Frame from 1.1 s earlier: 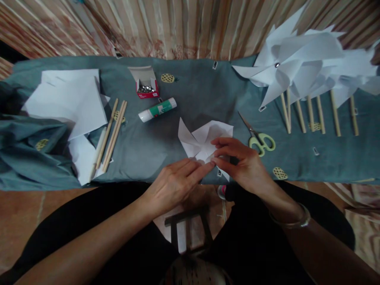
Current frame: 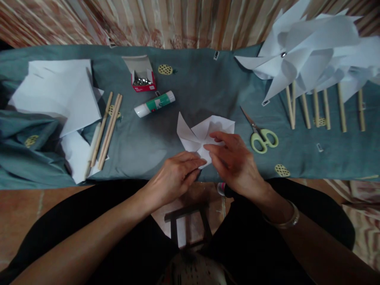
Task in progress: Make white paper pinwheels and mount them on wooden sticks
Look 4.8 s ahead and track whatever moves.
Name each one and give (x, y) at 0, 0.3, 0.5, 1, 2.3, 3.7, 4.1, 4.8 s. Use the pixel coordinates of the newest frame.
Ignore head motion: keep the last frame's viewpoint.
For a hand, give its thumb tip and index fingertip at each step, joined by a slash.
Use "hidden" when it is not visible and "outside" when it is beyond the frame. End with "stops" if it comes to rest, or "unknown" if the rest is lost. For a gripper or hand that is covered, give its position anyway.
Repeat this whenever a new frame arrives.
left hand: (200, 169)/(211, 164) (200, 169)/(210, 164) (200, 169)/(210, 164) (201, 171)/(208, 165) (200, 171)/(203, 167) (211, 170)/(213, 165) (201, 168)/(202, 166) (200, 169)/(200, 168)
right hand: (214, 154)/(202, 150) (215, 154)/(199, 150) (214, 154)/(198, 150) (212, 155)/(199, 149) (209, 152)/(196, 149) (235, 139)/(222, 132) (231, 148)/(221, 139) (225, 152)/(221, 152)

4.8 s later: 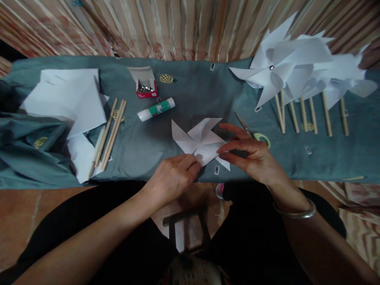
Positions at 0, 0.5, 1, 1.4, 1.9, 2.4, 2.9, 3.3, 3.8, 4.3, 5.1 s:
white paper pinwheel: (198, 145) (198, 144) (198, 144) (198, 144) (197, 144) (198, 144) (197, 144) (197, 144) (196, 146) (195, 148) (189, 146)
left hand: (197, 169)/(197, 169) (199, 171)/(205, 163) (200, 173)/(204, 168) (199, 173)/(202, 169) (199, 173)/(202, 170) (200, 173)/(202, 170) (199, 173)/(202, 169) (199, 173)/(202, 169) (197, 172)/(202, 168) (169, 202)/(179, 194) (165, 146)/(179, 153)
right hand: (221, 154)/(217, 154) (209, 148)/(207, 151) (208, 150)/(207, 151) (209, 149)/(207, 153) (207, 149)/(205, 154) (207, 150)/(203, 153) (207, 151)/(197, 151) (206, 152)/(191, 148) (208, 154)/(194, 149) (208, 165)/(196, 150) (204, 153)/(190, 148)

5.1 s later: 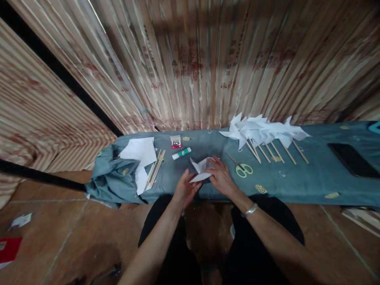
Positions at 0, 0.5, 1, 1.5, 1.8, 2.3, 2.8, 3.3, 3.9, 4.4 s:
white paper pinwheel: (201, 170) (205, 162) (203, 155) (201, 156) (203, 156) (204, 156) (208, 160) stops
left hand: (189, 169)/(196, 173) (208, 164)/(207, 162) (204, 158)/(205, 155) (207, 161)/(205, 158) (207, 159)/(205, 158) (205, 158)/(203, 155) (209, 163)/(206, 159) (210, 164)/(208, 160) (210, 166)/(208, 162) (208, 163)/(206, 161)
right hand: (211, 175)/(203, 173) (215, 170)/(205, 163) (203, 174)/(205, 156) (204, 170)/(203, 159) (210, 164)/(205, 159) (215, 160)/(212, 153) (210, 161)/(212, 152) (209, 161)/(212, 155) stops

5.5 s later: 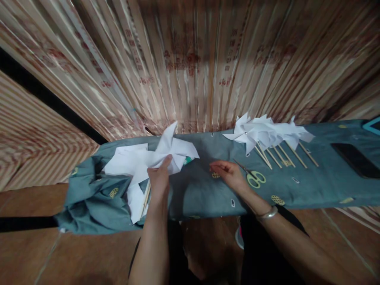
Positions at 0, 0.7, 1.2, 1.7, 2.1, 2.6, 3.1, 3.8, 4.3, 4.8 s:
white paper pinwheel: (170, 153) (134, 151) (138, 150) (142, 149) (142, 148) (174, 149) (192, 151) (199, 155) (201, 155) (205, 155)
left hand: (171, 154)/(168, 156) (138, 154)/(134, 151) (143, 153)/(137, 149) (146, 152)/(139, 149) (147, 151)/(140, 149) (175, 151)/(171, 151) (195, 153)/(189, 149) (203, 157)/(198, 155) (204, 157)/(199, 155) (208, 157)/(204, 155)
right hand: (211, 166)/(209, 166) (175, 150)/(173, 149) (175, 148)/(170, 146) (174, 148)/(169, 147) (178, 147)/(176, 149) (217, 179)/(216, 181) (226, 172)/(221, 170) (220, 180)/(216, 182) (219, 182)/(218, 186) (222, 185)/(220, 188)

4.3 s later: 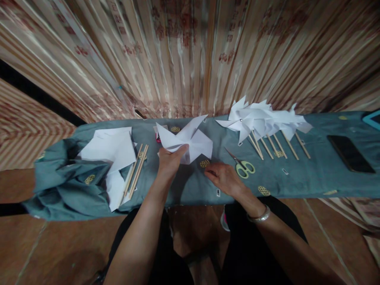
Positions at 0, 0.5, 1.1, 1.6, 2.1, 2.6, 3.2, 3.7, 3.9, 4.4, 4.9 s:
white paper pinwheel: (186, 143) (190, 143) (201, 143) (220, 156) (221, 158) (218, 159) stops
left hand: (189, 145)/(184, 143) (194, 145)/(190, 143) (201, 146)/(199, 146) (222, 160)/(219, 155) (223, 161)/(220, 157) (222, 164)/(220, 158) (221, 164)/(218, 158) (221, 164)/(215, 156) (220, 164)/(215, 157) (219, 164)/(215, 157) (220, 166)/(217, 163)
right hand: (206, 172)/(204, 176) (208, 175)/(206, 178) (223, 171)/(220, 173) (228, 162)/(227, 163) (227, 164)/(227, 164) (227, 164)/(226, 166) (224, 165)/(224, 166) stops

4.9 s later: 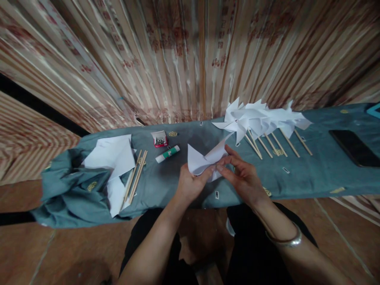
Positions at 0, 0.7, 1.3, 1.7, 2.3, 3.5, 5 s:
left hand: (214, 167)/(212, 164) (213, 169)/(210, 163) (212, 172)/(207, 166) (211, 174)/(207, 169) (208, 171)/(203, 170) (211, 166)/(205, 165) (208, 168)/(202, 164)
right hand: (217, 167)/(217, 167) (215, 168)/(222, 158) (213, 171)/(226, 145) (213, 173)/(221, 148) stops

